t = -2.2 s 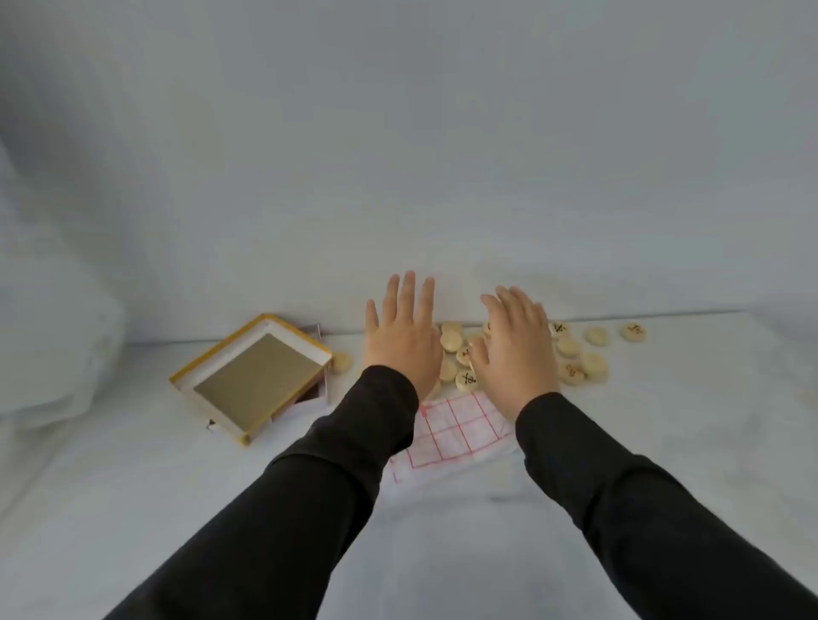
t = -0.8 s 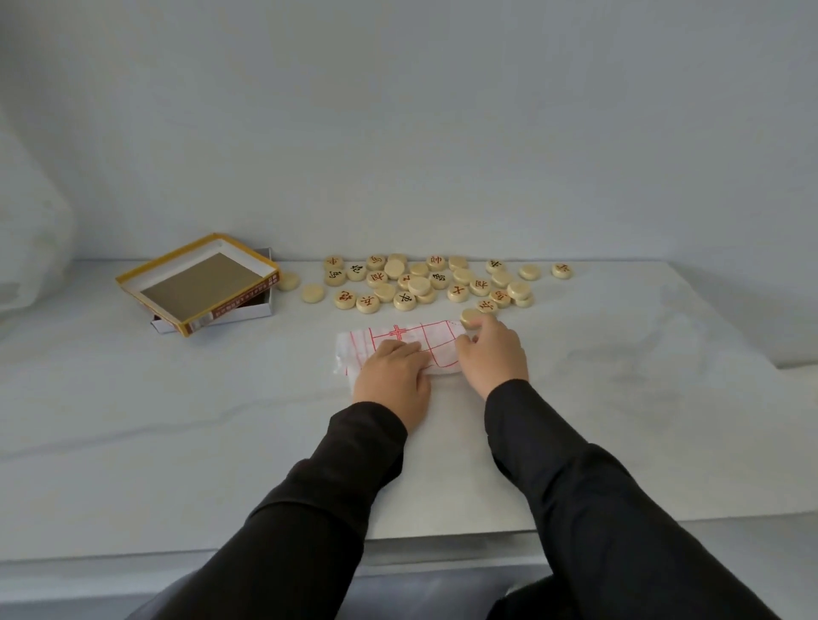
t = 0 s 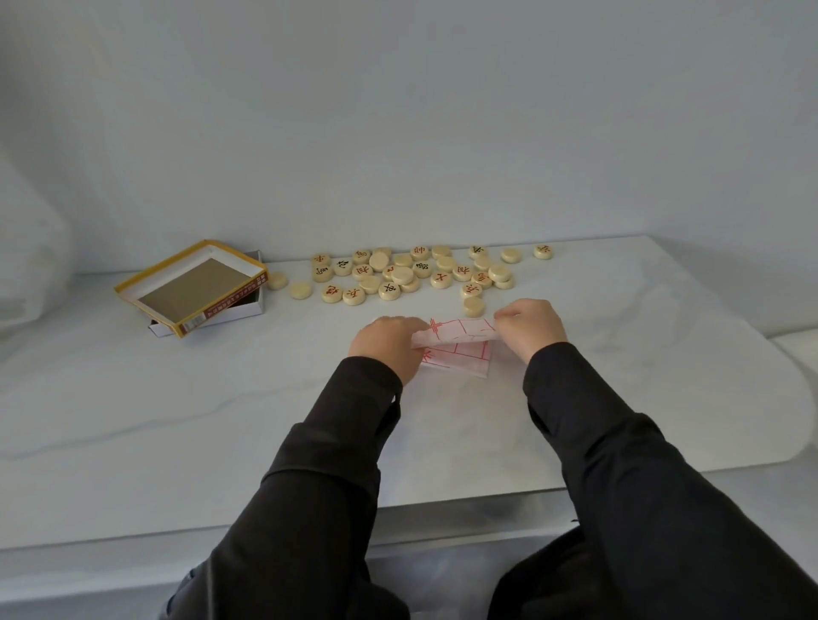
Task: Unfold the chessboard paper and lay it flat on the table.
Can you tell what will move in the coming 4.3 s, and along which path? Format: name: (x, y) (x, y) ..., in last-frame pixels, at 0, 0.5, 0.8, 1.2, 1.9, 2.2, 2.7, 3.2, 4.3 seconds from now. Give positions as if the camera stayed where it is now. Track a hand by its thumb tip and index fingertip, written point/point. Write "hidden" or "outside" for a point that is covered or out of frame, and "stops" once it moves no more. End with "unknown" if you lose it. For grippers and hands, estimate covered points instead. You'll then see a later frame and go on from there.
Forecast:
white chessboard paper with red grid: (450, 343) (415, 319) (411, 324) (420, 321) (444, 315) (459, 279) (448, 346) (450, 371) (453, 392)
left hand: (419, 332)/(428, 327) (360, 313)/(363, 323) (366, 309)/(365, 320) (380, 310)/(378, 330) (394, 307)/(405, 306) (414, 287)/(427, 284) (383, 365)/(416, 356) (377, 348)/(402, 337) (422, 319)/(424, 325)
right hand: (504, 316)/(497, 320) (495, 295)/(481, 310) (473, 300)/(460, 308) (470, 302)/(463, 287) (501, 276)/(478, 291) (566, 246)/(497, 251) (509, 345)/(518, 307) (459, 330)/(462, 341) (460, 334)/(467, 287)

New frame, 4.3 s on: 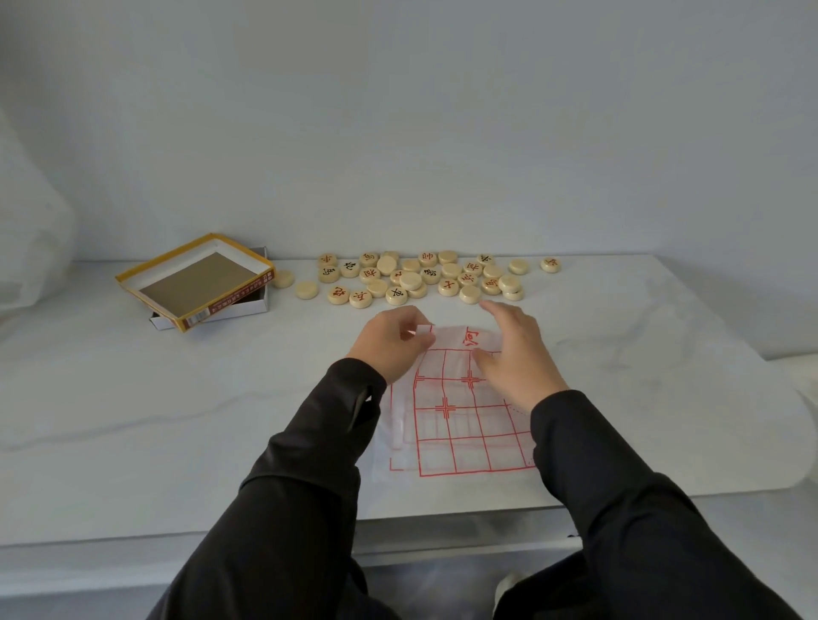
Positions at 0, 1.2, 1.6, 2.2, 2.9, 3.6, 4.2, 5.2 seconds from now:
white chessboard paper with red grid: (460, 403) (492, 368) (512, 205) (478, 349) (460, 365) (471, 407) (469, 412) (461, 396)
left hand: (433, 327)/(435, 333) (329, 246)/(402, 259) (335, 289)/(345, 280) (377, 312)/(392, 308) (425, 399)/(405, 331) (434, 394)/(408, 333) (432, 396)/(413, 333) (393, 298)/(357, 270)
right hand: (470, 344)/(479, 297) (538, 284)/(529, 313) (509, 257)/(464, 248) (434, 346)/(434, 325) (456, 379)/(496, 332) (487, 353)/(489, 335) (480, 357)/(492, 356) (467, 319)/(453, 315)

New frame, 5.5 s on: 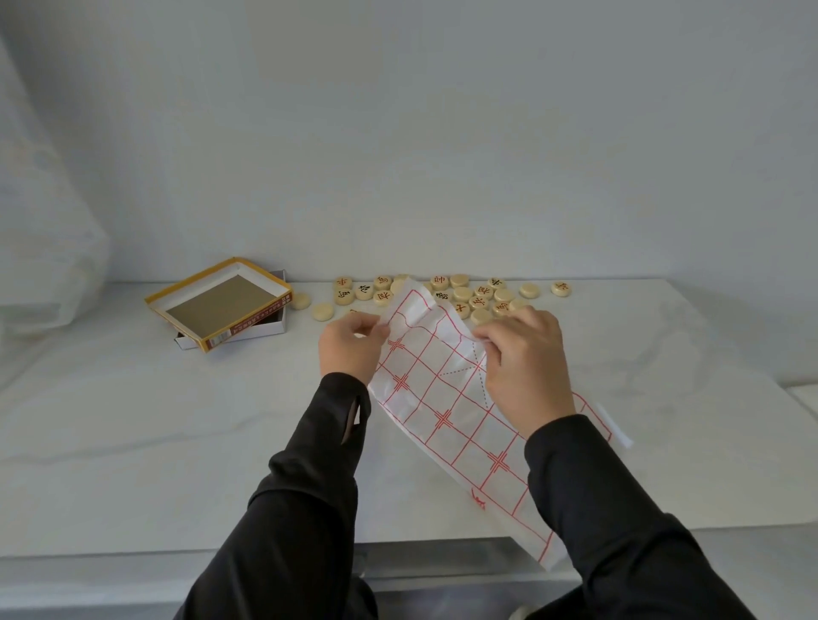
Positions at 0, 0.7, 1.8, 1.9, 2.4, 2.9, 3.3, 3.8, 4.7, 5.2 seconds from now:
white chessboard paper with red grid: (470, 415) (477, 363) (480, 373) (489, 389) (502, 430) (474, 434) (460, 432) (451, 451) (445, 465) (446, 458)
left hand: (382, 319)/(380, 314) (416, 233)/(413, 242) (383, 224)/(369, 201) (389, 274)/(368, 250) (484, 368)/(448, 361) (433, 420)/(413, 361) (431, 407)/(399, 359) (420, 425)/(406, 362) (427, 397)/(401, 375) (441, 413)/(435, 359)
right hand: (489, 349)/(476, 334) (488, 255)/(497, 279) (606, 302)/(611, 316) (608, 328)/(608, 340) (587, 343)/(591, 359) (584, 380)/(595, 365) (464, 389)/(486, 354) (464, 398)/(475, 361) (501, 376)/(528, 410) (480, 389)/(475, 352)

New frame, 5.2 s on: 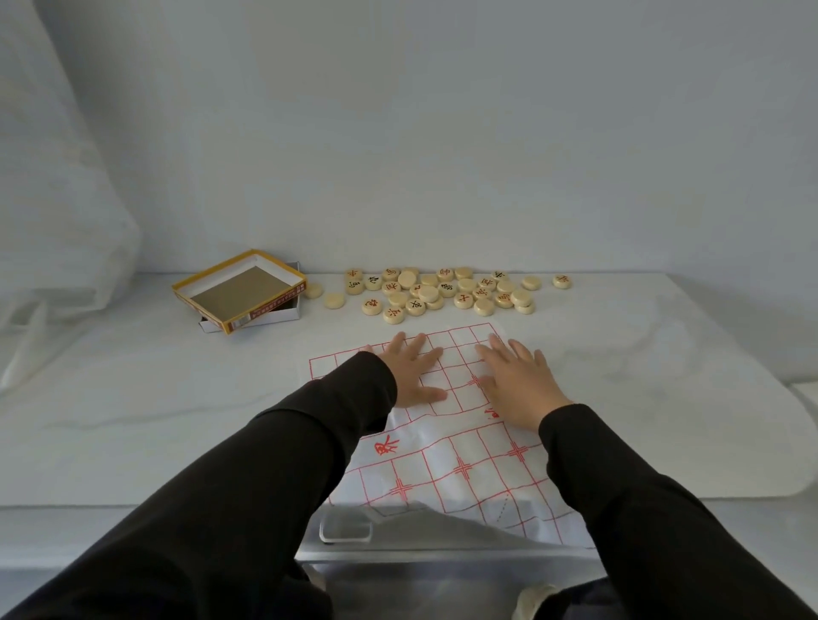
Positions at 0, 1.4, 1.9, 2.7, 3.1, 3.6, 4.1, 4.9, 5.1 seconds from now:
white chessboard paper with red grid: (447, 435) (445, 419) (442, 412) (446, 396) (445, 397) (443, 391) (447, 388) (449, 376) (446, 379)
left hand: (443, 393)/(439, 344) (417, 375)/(382, 320) (417, 364)/(386, 312) (418, 344)/(386, 301) (411, 366)/(389, 317) (406, 338)/(387, 307) (404, 329)/(387, 298) (413, 332)/(388, 293) (409, 337)/(383, 295)
right hand: (480, 371)/(477, 338) (432, 297)/(429, 275) (442, 344)/(453, 319) (445, 330)/(461, 300) (437, 361)/(457, 325) (450, 323)/(466, 300) (457, 317)/(469, 298) (468, 316)/(476, 294) (486, 311)/(497, 295)

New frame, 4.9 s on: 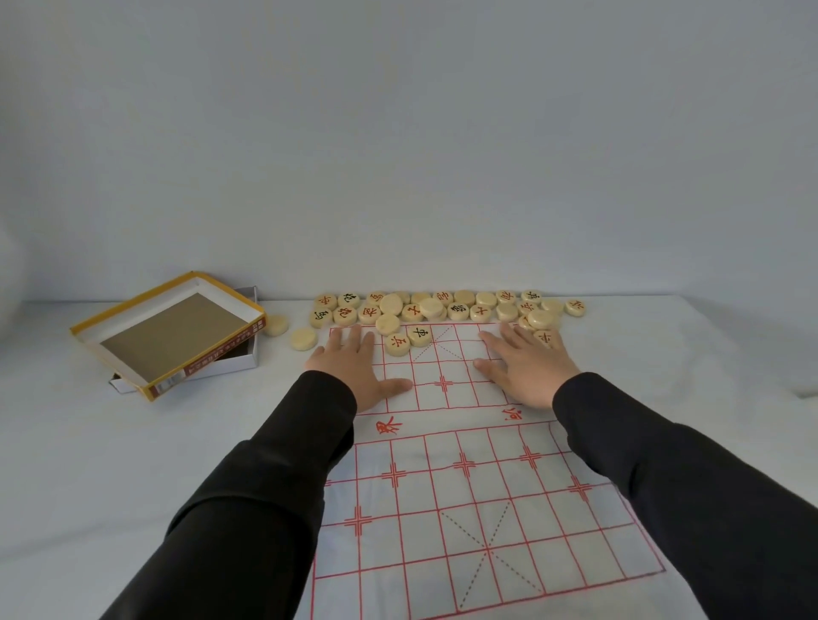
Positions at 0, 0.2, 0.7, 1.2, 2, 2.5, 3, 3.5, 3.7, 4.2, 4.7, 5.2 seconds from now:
left hand: (408, 381)/(372, 326) (402, 387)/(367, 329) (401, 388)/(366, 332) (412, 382)/(379, 329) (420, 467)/(385, 378) (410, 434)/(377, 370) (392, 370)/(368, 329) (393, 367)/(371, 326) (391, 374)/(369, 331) (415, 416)/(397, 365) (385, 401)/(361, 344) (387, 404)/(363, 349)
right hand: (476, 357)/(481, 326) (497, 351)/(506, 327) (500, 349)/(500, 329) (499, 339)/(510, 329) (452, 463)/(466, 398) (453, 445)/(478, 376) (448, 360)/(463, 325) (449, 356)/(460, 320) (443, 361)/(460, 320) (454, 402)/(477, 361) (420, 373)/(420, 326) (438, 347)/(425, 301)

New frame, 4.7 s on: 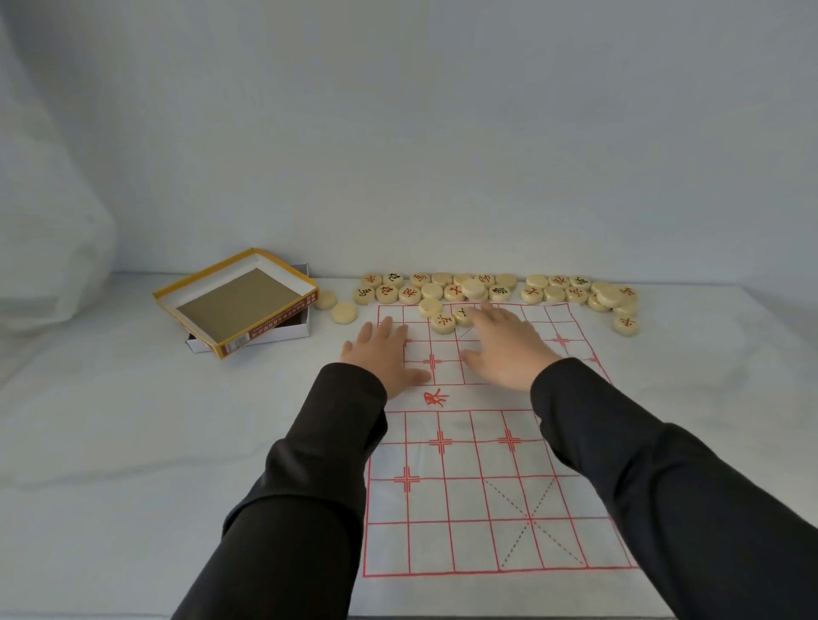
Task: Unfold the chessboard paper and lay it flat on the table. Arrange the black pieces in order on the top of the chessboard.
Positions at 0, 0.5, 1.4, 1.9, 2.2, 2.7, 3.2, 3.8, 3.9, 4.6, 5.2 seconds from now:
open box with yellow-rimmed lid: (238, 302) (238, 302) (238, 302) (238, 302) (238, 302) (238, 302) (230, 300) (224, 301) stops
round wooden piece with black character: (464, 314) (471, 323) (560, 339) (597, 322) stops
round wooden chess piece: (344, 312) (344, 312) (344, 312) (344, 312) (344, 312) (344, 312) (344, 312) (339, 329) (336, 331) (343, 340) (343, 340)
round wooden chess piece: (325, 299) (325, 299) (325, 299) (325, 299) (325, 299) (325, 299) (325, 299) (325, 299) (325, 299) (325, 299) (317, 318)
left hand: (427, 373)/(404, 319) (428, 376)/(405, 325) (499, 377)/(484, 325) (446, 373)/(410, 313) (413, 392)/(392, 327) (373, 366)/(350, 332) (318, 342)/(316, 332) (307, 350)/(307, 319) (303, 353)/(302, 322) (299, 349)/(297, 341) (305, 339)/(300, 339)
right hand: (461, 347)/(462, 304) (480, 325)/(468, 279) (560, 340)/(557, 320) (519, 298)/(514, 267) (430, 322)/(422, 281) (386, 294)/(348, 276) (358, 300)/(325, 277) (332, 333)/(343, 319) (329, 332)/(342, 321) (332, 303)/(327, 300) (318, 307)/(340, 325)

